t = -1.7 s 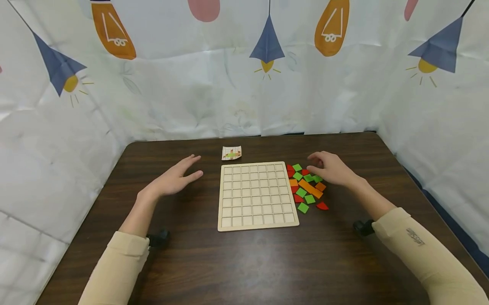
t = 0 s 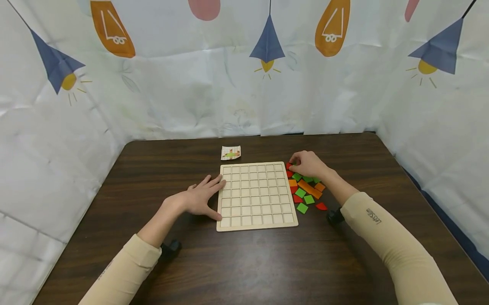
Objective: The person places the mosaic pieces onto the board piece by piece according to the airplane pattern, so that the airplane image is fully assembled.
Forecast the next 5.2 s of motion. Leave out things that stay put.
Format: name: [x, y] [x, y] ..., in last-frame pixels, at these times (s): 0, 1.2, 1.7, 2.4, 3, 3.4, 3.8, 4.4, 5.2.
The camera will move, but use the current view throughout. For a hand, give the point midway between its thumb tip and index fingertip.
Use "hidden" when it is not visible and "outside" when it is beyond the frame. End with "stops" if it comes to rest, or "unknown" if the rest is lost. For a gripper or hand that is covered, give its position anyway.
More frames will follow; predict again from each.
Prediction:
red quarter-circle tile: [289, 166] [288, 167] [283, 174] [280, 180] stops
right hand: [283, 167] [282, 169] [277, 177] [274, 184] [275, 184] [277, 182] [287, 176] [298, 183] [301, 182]

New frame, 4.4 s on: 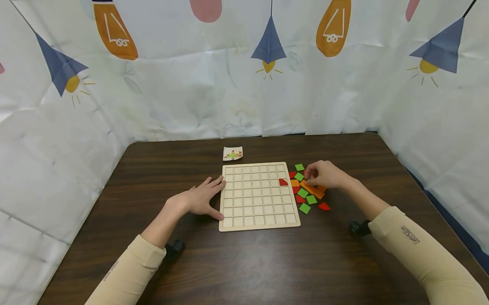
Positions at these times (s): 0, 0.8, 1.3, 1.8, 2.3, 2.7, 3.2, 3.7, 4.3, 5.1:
orange square tile: [304, 184] [307, 181] [306, 181] [305, 179] [303, 178] [298, 181] [292, 186] [287, 189] stops
right hand: [300, 183] [304, 182] [303, 183] [303, 181] [300, 181] [295, 184] [289, 189] [283, 192] stops

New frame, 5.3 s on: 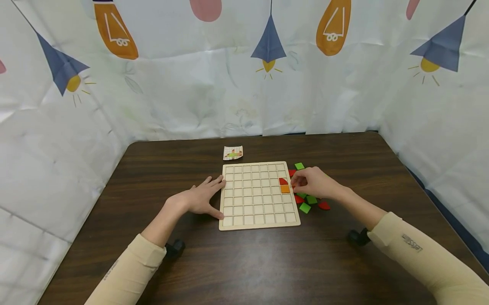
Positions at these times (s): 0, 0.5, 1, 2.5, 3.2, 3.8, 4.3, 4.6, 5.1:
red quarter-circle tile: [292, 172] [292, 172] [292, 172] [293, 171] [291, 180] [288, 191] [288, 196] stops
right hand: [287, 190] [295, 185] [291, 176] [286, 174] [283, 186] [281, 195] [280, 200] stops

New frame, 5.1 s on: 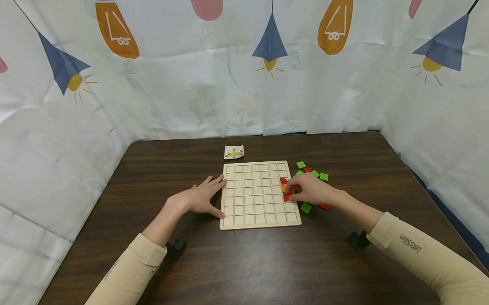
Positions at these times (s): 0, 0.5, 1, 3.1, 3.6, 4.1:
orange square tile: hidden hidden hidden [291, 178] [282, 182] [277, 186]
right hand: [281, 199] [281, 199] [286, 187] [287, 180] [277, 184] [272, 188]

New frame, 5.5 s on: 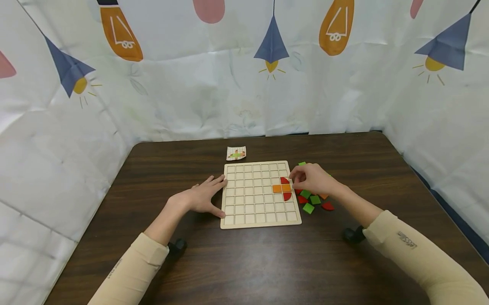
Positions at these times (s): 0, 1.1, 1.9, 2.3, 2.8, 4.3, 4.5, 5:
orange square tile: hidden [313, 190] [311, 187] [310, 184] [305, 181] [281, 194] [280, 196] [278, 197]
right hand: [285, 185] [307, 190] [308, 189] [307, 187] [303, 184] [277, 196] [275, 198] [273, 200]

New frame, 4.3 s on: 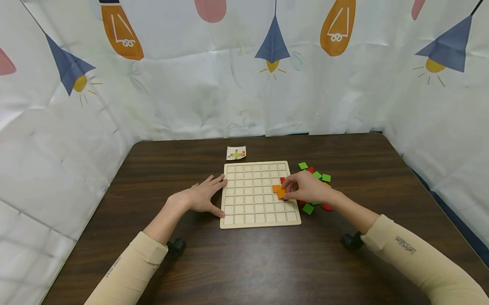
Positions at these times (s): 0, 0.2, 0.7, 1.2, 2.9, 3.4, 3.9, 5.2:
green square tile: [305, 173] [305, 173] [305, 173] hidden [303, 176] [303, 178] [303, 178] [295, 177]
right hand: [277, 196] [275, 198] [273, 200] [279, 197] [301, 178] [299, 178] [299, 180] [291, 179]

